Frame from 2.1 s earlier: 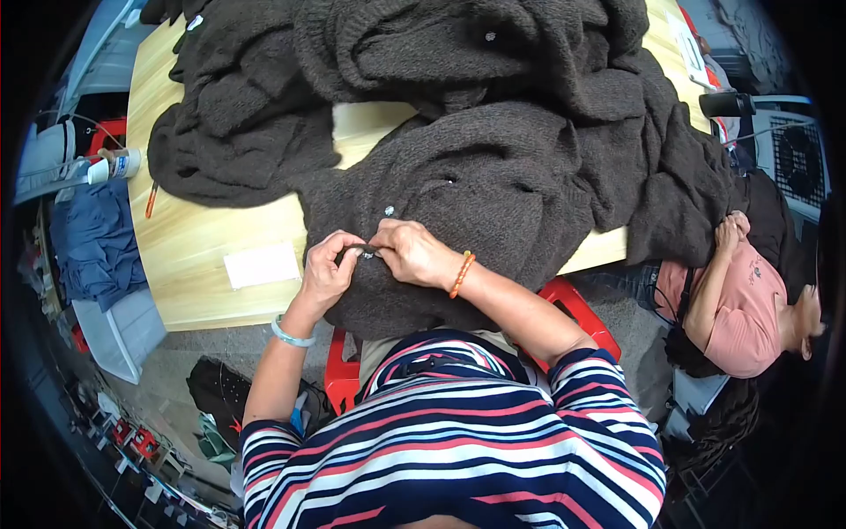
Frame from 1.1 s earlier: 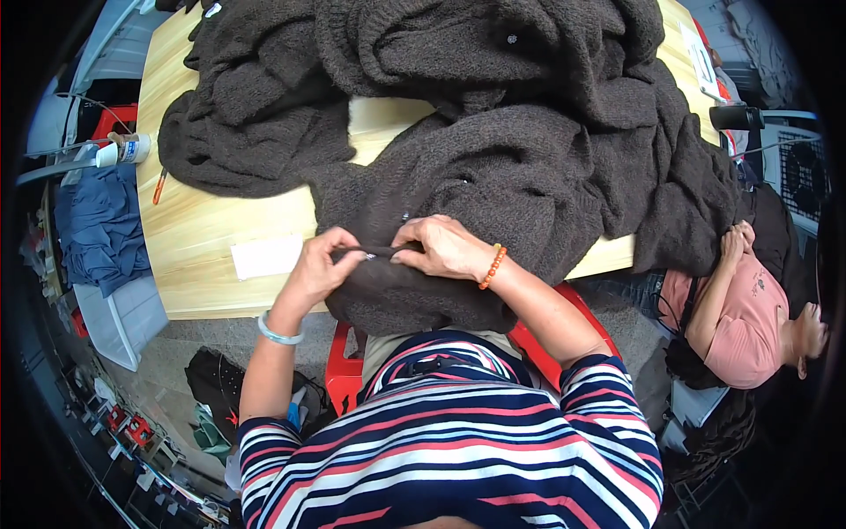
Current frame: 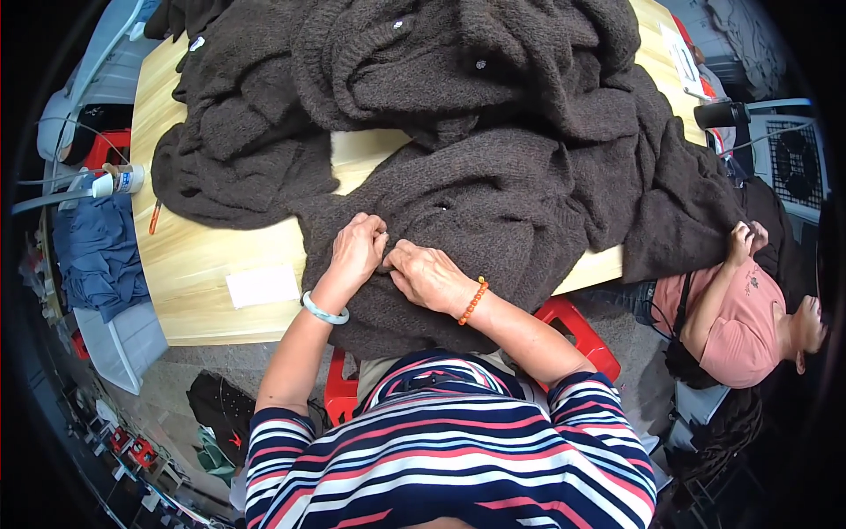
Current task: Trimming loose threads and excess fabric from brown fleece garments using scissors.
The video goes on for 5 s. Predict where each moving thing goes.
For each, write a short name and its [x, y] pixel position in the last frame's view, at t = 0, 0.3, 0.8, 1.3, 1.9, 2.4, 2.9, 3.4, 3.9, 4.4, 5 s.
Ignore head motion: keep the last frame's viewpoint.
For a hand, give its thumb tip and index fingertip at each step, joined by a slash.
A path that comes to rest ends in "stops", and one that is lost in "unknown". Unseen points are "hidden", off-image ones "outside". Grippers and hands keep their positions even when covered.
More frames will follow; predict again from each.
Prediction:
left hand: [384, 234]/[380, 229] [382, 231]/[385, 225] [385, 242]/[388, 244] [394, 268]/[396, 254] [383, 262]/[387, 258] [380, 260]/[385, 256] [378, 257]/[383, 254] [378, 262]/[383, 254] [382, 272]/[390, 262] [382, 278]/[395, 269] [390, 255]/[395, 250]
right hand: [396, 274]/[392, 265] [395, 267]/[392, 258] [398, 261]/[397, 251] [405, 266]/[401, 250] [408, 268]/[398, 257] [407, 263]/[400, 255] [407, 264]/[397, 253] [410, 270]/[405, 261] [409, 271]/[402, 267] [412, 280]/[407, 277] [420, 264]/[415, 245]

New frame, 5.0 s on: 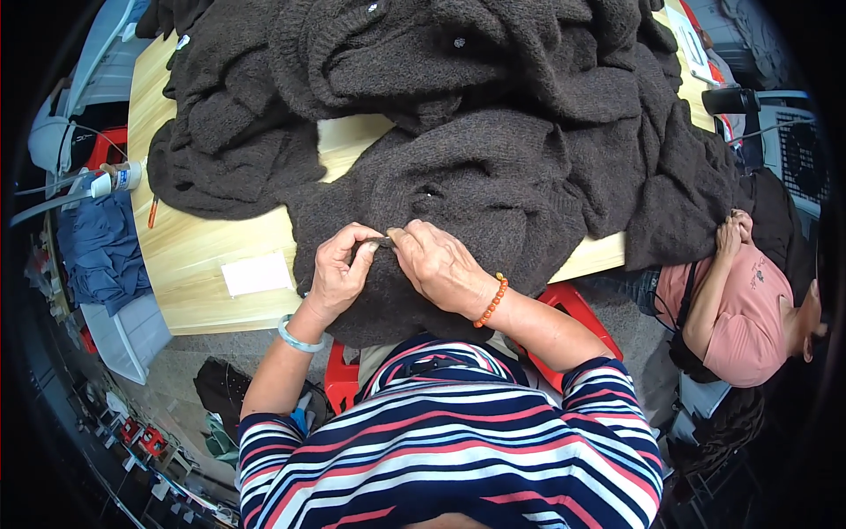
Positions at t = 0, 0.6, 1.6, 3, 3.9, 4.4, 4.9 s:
brown buttoned cardigan: [436, 218] [436, 217] [440, 220] [349, 289] [348, 285] hidden hidden
left hand: [372, 244]/[378, 239] [375, 250]/[381, 250] [379, 262]/[383, 258] [302, 283]/[308, 224] [333, 290]/[352, 274] [264, 298]/[277, 283] [365, 311]/[334, 260]
right hand: [402, 253]/[397, 233] [406, 256]/[398, 245] [395, 262]/[403, 267] [394, 339]/[353, 257] [397, 309]/[353, 266] unknown

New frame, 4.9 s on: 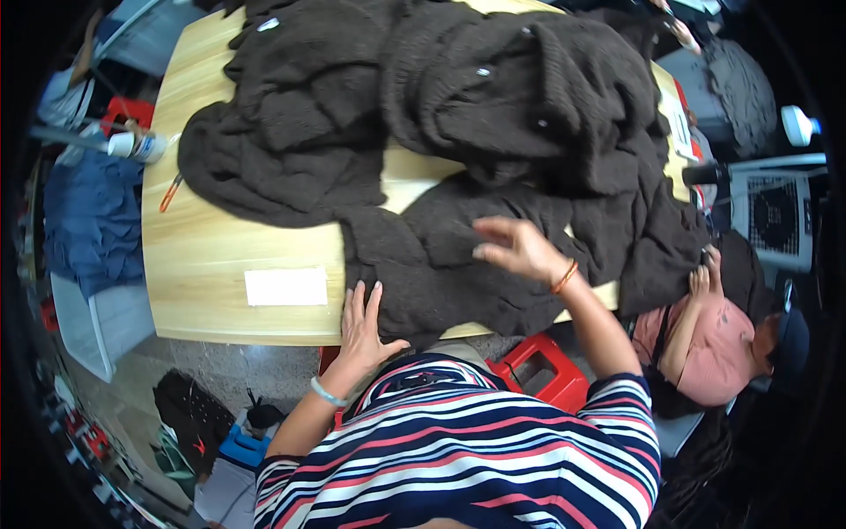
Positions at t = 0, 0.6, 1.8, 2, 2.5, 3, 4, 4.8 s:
brown buttoned cardigan: [449, 264] [458, 278] [460, 244] [470, 251] [451, 250] [445, 254] [439, 266] [439, 266]
red plastic stool: [330, 364] [330, 364] [330, 364] [330, 364] [330, 364] [330, 364] [346, 411] [357, 408]
left hand: [395, 337]/[376, 284] [298, 292]/[297, 235] [317, 299]/[320, 291] [258, 277]/[258, 276] [320, 266]/[318, 260] [326, 267]/[318, 259] [344, 421]/[337, 438] [372, 419]/[374, 416]
right hand: [479, 253]/[477, 222] [581, 255]/[572, 238] [416, 330]/[416, 310] [528, 311]/[527, 294] [543, 287]/[539, 282] [521, 301]/[518, 288] [493, 257]/[483, 217] [492, 249]/[476, 213]

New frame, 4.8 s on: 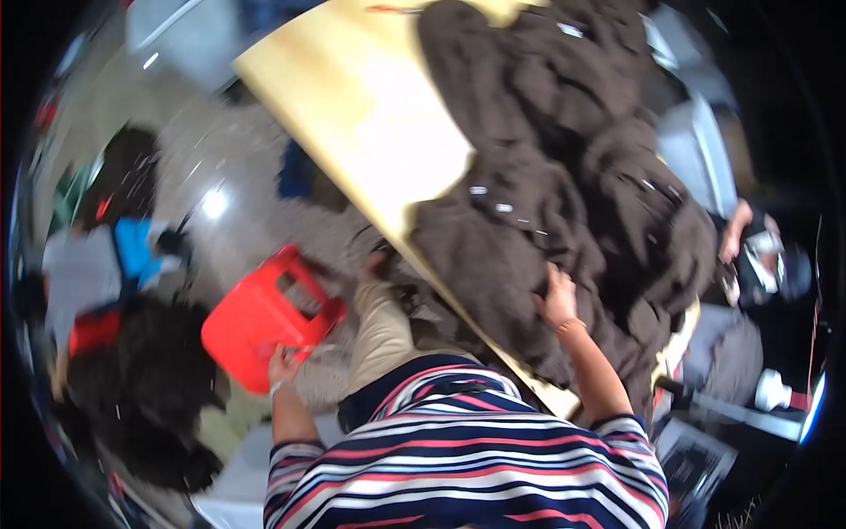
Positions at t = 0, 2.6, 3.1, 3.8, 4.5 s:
brown buttoned cardigan: hidden [563, 300] [535, 286] [501, 252] [495, 252]
red-handled corded hot knife: hidden [573, 394] [566, 353] [553, 338] [531, 385]
left hand: [277, 342]/[282, 342] [565, 216]/[579, 231] [536, 259]/[560, 229] [458, 91]/[463, 84] [460, 331]/[497, 321]
right hand: [536, 298]/[553, 264] [557, 384]/[559, 378] [541, 344]/[559, 346] [522, 336]/[542, 330] [498, 384]/[516, 381]

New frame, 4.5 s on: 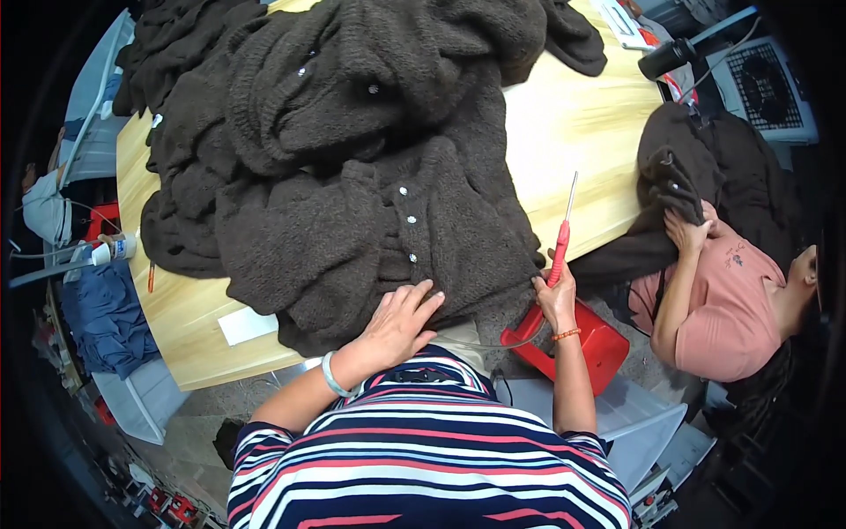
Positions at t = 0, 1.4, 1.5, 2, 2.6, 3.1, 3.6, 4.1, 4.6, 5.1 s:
brown buttoned cardigan: hidden hidden hidden hidden hidden hidden hidden [401, 245] [585, 242] [695, 180]
brown buttoned cardigan: [383, 245] [384, 244] [384, 244] [385, 243] [381, 247] [382, 242] [415, 249] [645, 196] [634, 250] [634, 250]
red-handled corded hot knife: [562, 241] [518, 249] [506, 250] [471, 268] [429, 291] [454, 224] [612, 219] [761, 172] [714, 247] [712, 331]
left hand: [432, 334]/[440, 295] [349, 220]/[322, 201] [358, 216]/[331, 190] [351, 212]/[349, 214] [353, 225]/[354, 225] [368, 226]/[373, 224] [342, 262]/[329, 231] [336, 292]/[298, 277] [616, 267]/[615, 246] [749, 271]/[761, 238]
right hand: [537, 277]/[548, 253] [513, 280]/[520, 274] [504, 283]/[515, 271] [479, 287]/[483, 259] [456, 308]/[463, 298] [437, 254]/[463, 260] [562, 249]/[572, 217] [734, 171]/[739, 173] [680, 250]/[676, 234] [685, 326]/[684, 306]

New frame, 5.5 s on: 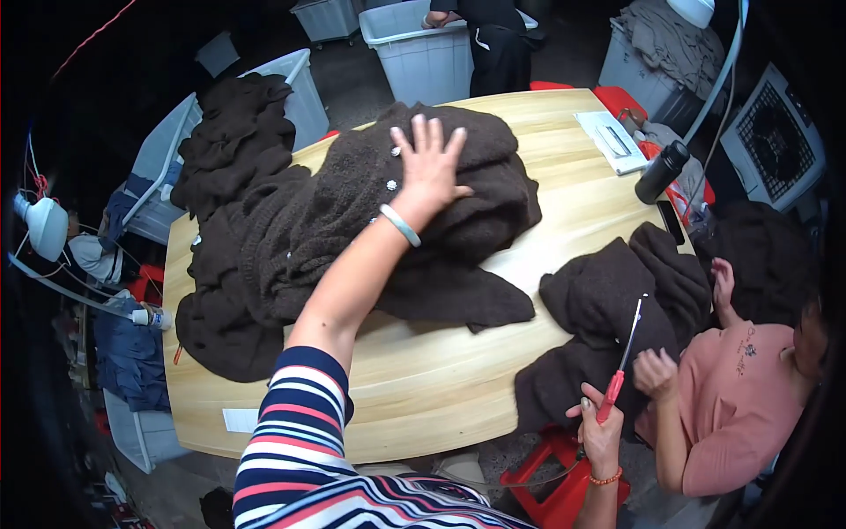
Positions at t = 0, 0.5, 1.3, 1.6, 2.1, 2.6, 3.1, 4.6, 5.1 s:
red-handled corded hot knife: [615, 386] [587, 281] [554, 223] [561, 255] [460, 320] [451, 331] [395, 372] [434, 401] [427, 397]
pile of brown cardigans: [397, 212] [401, 245] [366, 259] [365, 260] [388, 270] [377, 280] [373, 284] [389, 282] [389, 283]
left hand: [467, 189]/[461, 131] [404, 267]/[399, 227] [337, 321]/[322, 281] [364, 323]/[343, 265] [391, 268]/[385, 261] [349, 292]/[341, 270] [348, 304]/[344, 306] [383, 338]/[381, 339] [376, 341]/[377, 339]
right hand: [586, 400]/[583, 386] [566, 303]/[562, 297] [540, 250]/[554, 250] [565, 277]/[578, 272] [483, 339]/[483, 324] [465, 348]/[467, 335] [422, 388]/[429, 375] [460, 417]/[460, 403] [451, 419]/[455, 405]

